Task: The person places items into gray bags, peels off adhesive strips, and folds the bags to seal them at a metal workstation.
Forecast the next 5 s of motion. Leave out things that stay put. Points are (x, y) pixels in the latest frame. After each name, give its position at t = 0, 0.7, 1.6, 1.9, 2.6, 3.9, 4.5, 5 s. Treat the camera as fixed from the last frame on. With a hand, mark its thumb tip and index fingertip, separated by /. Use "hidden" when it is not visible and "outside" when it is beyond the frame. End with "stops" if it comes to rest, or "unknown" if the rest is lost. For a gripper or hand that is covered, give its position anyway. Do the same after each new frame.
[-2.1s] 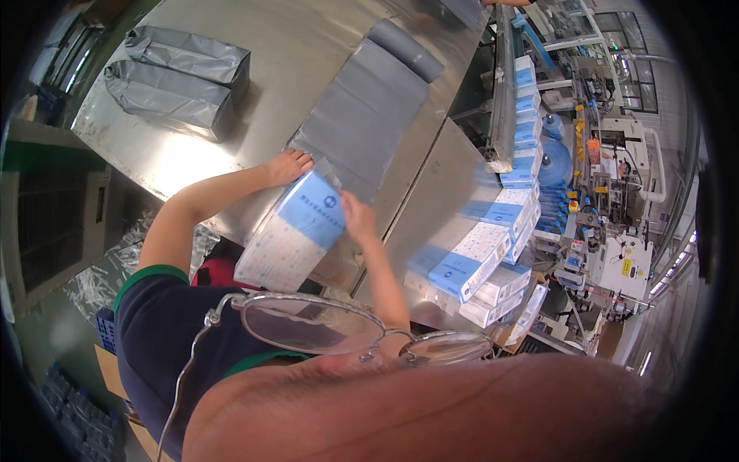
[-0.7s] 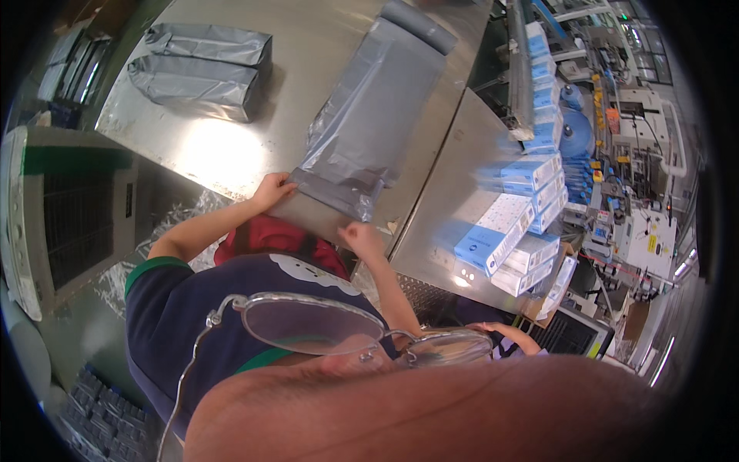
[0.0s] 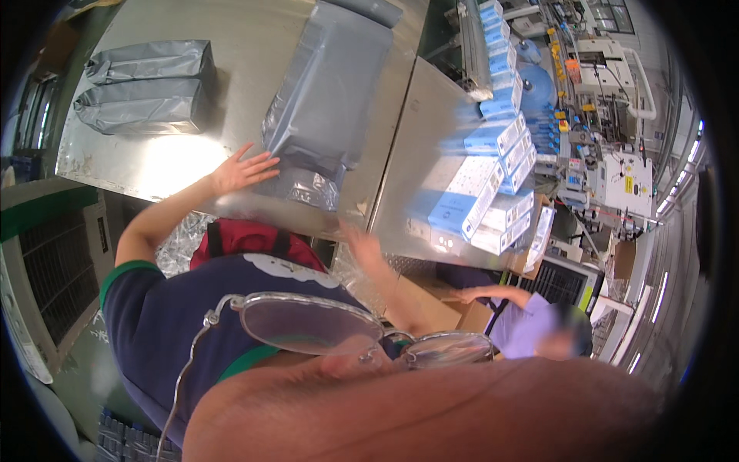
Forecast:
gray mailer bag: (323, 115) (331, 95) (137, 123) stops
gray mailer bag: hidden hidden (335, 68) (335, 68) (334, 82) (328, 110) (336, 86) (331, 98)
blue and white tissue pack: (466, 196) (466, 196) (342, 154) (318, 168) (299, 179) hidden hidden hidden
left hand: (248, 169)/(272, 156) (277, 106)/(276, 101) (121, 105)/(118, 87) (287, 127)/(294, 120) (295, 117)/(297, 111) (262, 184)/(261, 185) (277, 114)/(271, 128) (298, 128)/(277, 96)
right hand: (353, 244)/(345, 221) (333, 151)/(348, 128) (387, 168)/(376, 150) (356, 169)/(354, 150) (358, 131)/(371, 118) (324, 208)/(327, 209) (359, 158)/(360, 157) (336, 168)/(343, 148)

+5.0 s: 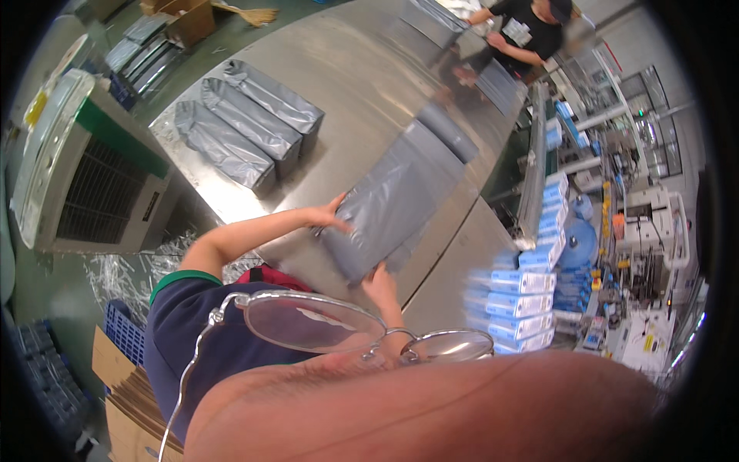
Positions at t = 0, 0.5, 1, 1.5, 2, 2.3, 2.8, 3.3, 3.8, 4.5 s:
gray mailer bag: (225, 148) (225, 148) (238, 124) (238, 101) stops
gray mailer bag: (387, 214) (206, 183) (213, 151) (214, 124) stops
gray mailer bag: hidden (390, 209) (390, 209) (390, 209) (390, 209) (390, 209) (392, 187) (349, 247) (371, 216) (372, 223)
gray mailer bag: (275, 98) (275, 98) (285, 79) (291, 65) stops
gray mailer bag: (251, 121) (251, 121) (263, 102) (266, 81) stops
blue and white tissue pack: hidden hidden (515, 290) (508, 285) (447, 266) (338, 274) (324, 271) hidden hidden hidden
left hand: (351, 228)/(345, 194) (206, 201)/(236, 177) (201, 138)/(220, 114) (219, 170)/(234, 149) (317, 222)/(326, 214) (334, 222)/(340, 219) (351, 221)/(353, 217) (285, 264)/(285, 263) (288, 260)/(286, 263) (302, 245)/(312, 247)
right hand: (370, 277)/(382, 261) (259, 233)/(271, 199) (453, 275)/(466, 265) (489, 286)/(503, 264) (468, 254)/(488, 229) (387, 264)/(402, 254) (386, 242)/(407, 230) (346, 304)/(354, 300) (306, 274)/(310, 269) (364, 309)/(361, 292)

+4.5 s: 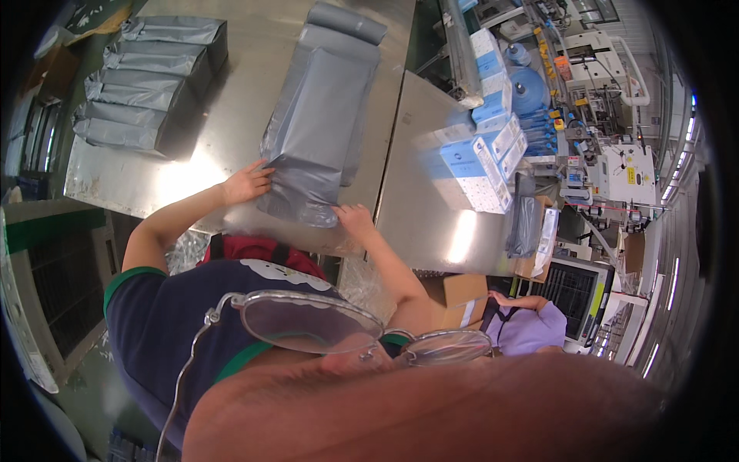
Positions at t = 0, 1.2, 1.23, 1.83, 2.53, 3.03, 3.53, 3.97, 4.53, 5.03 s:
gray mailer bag: (314, 136) (121, 196) (118, 211) (110, 156) stops
gray mailer bag: hidden (317, 102) (317, 102) (317, 102) (317, 102) (298, 75) (311, 69) (317, 84) (290, 120) (297, 108)
blue and white tissue pack: (477, 174) (477, 174) (477, 174) (456, 131) (308, 180) (295, 175) (295, 175) (295, 175) hidden hidden
left hand: (260, 190)/(270, 187) (127, 194)/(129, 171) (127, 191)/(130, 169) (211, 153)/(213, 140) (281, 150)/(286, 139) (287, 127)/(291, 117) (288, 118)/(286, 115) (280, 130)/(279, 123) (261, 187)/(259, 186) (257, 190)/(258, 193)
right hand: (345, 220)/(335, 206) (380, 165)/(393, 139) (395, 162)/(409, 138) (445, 140)/(461, 105) (353, 148)/(352, 147) (318, 125)/(334, 99) (317, 127)/(327, 93) (339, 136)/(351, 124) (322, 161)/(325, 157) (293, 194)/(295, 190)

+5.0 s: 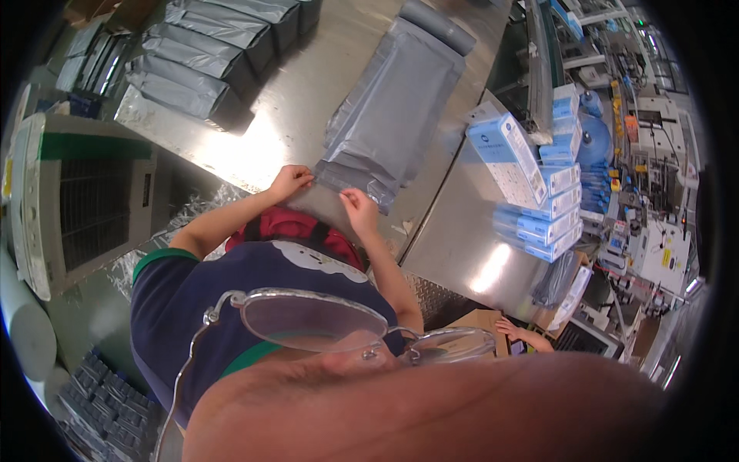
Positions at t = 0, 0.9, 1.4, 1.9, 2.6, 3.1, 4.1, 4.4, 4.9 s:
gray mailer bag: (387, 121) (399, 121) (407, 122) (410, 108) (173, 122) (165, 100) stops
gray mailer bag: hidden hidden hidden hidden (425, 93) (425, 93) (425, 93) (430, 87) (423, 116)
blue and white tissue pack: (508, 159) (508, 159) (508, 159) (508, 159) (508, 159) (513, 173) (356, 182) stops
left hand: (312, 176)/(312, 179) (323, 176)/(324, 183) (327, 156)/(340, 155) (355, 115)/(347, 109) (132, 112)/(141, 96) (242, 100)/(246, 89) (379, 130)/(376, 125) (389, 141)/(386, 132) (336, 154)/(333, 150)
right hand: (344, 196)/(347, 193) (351, 180)/(351, 180) (398, 206)/(394, 190) (405, 155)/(416, 144) (346, 166)/(368, 130) (493, 152)/(519, 121) (398, 159)/(413, 137) (405, 143)/(421, 125) (387, 188)/(389, 185)

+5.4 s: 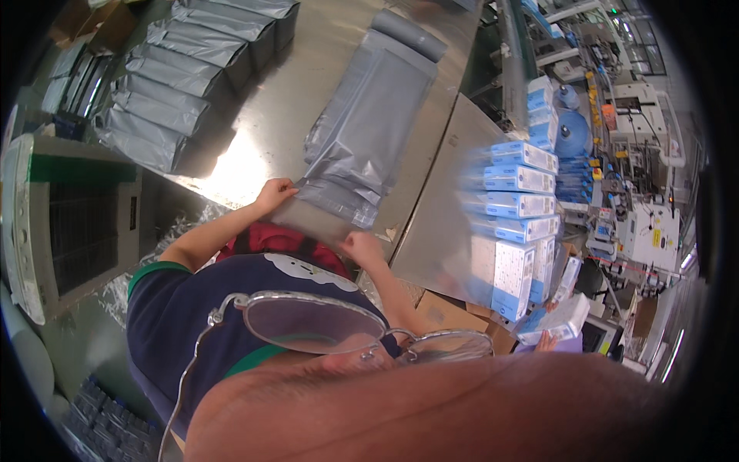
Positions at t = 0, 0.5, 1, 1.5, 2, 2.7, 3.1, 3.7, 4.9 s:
gray mailer bag: (360, 139) (361, 136) (378, 132) (368, 124) (350, 136) outside (237, 1) outside outside
gray mailer bag: hidden hidden hidden hidden hidden (373, 116) (373, 116) (373, 116) (386, 96)
blue and white tissue pack: hidden hidden hidden hidden hidden hidden (517, 194) (487, 203) (332, 205)
left hand: (298, 191)/(293, 190) (297, 197)/(298, 201) (311, 167)/(319, 164) (329, 151)/(328, 137) (326, 177)/(321, 168) outside outside (307, 142)/(319, 125) (352, 134)/(349, 130)
right hand: (345, 247)/(354, 244) (345, 223)/(346, 225) (386, 208)/(384, 200) (378, 183)/(380, 181) (356, 178)/(368, 160) (398, 169)/(428, 150) (445, 193)/(469, 175) (471, 208)/(486, 179) (388, 147)/(402, 128)

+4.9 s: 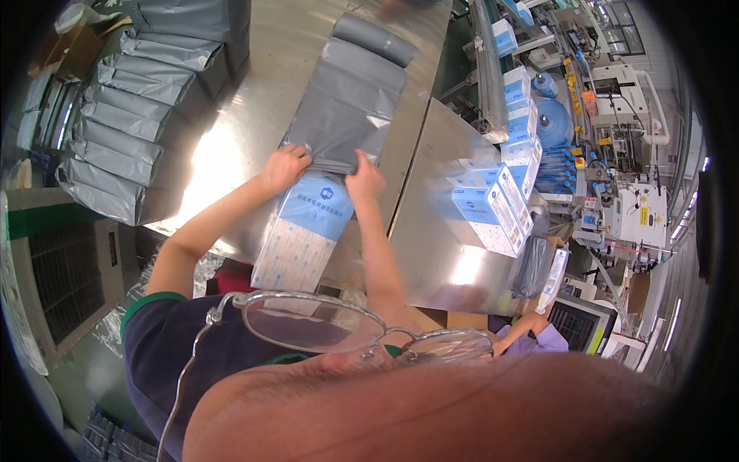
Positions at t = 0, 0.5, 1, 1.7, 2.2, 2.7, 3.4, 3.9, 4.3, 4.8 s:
gray mailer bag: (343, 121) (321, 180) (330, 161) (330, 160) (343, 135) (325, 141) (235, 53) (187, 37) (196, 6) outside
blue and white tissue pack: hidden hidden hidden hidden hidden hidden hidden (496, 193) (474, 185) (382, 152)
left hand: (311, 169)/(307, 164) (270, 221)/(269, 219) (270, 229)/(266, 232) (265, 212)/(281, 207) (295, 151)/(288, 165) (305, 159)/(299, 119) (186, 55)/(225, 10) (142, 21)/outside (178, 6)/outside (315, 134)/(320, 122)
right hand: (352, 174)/(364, 151) (335, 236)/(337, 235) (319, 253)/(325, 251) (358, 273)/(352, 257) (368, 187)/(365, 187) (413, 195)/(431, 170) (488, 180)/(505, 165) (488, 191)/(506, 175) (463, 197)/(466, 157) (409, 149)/(423, 130)

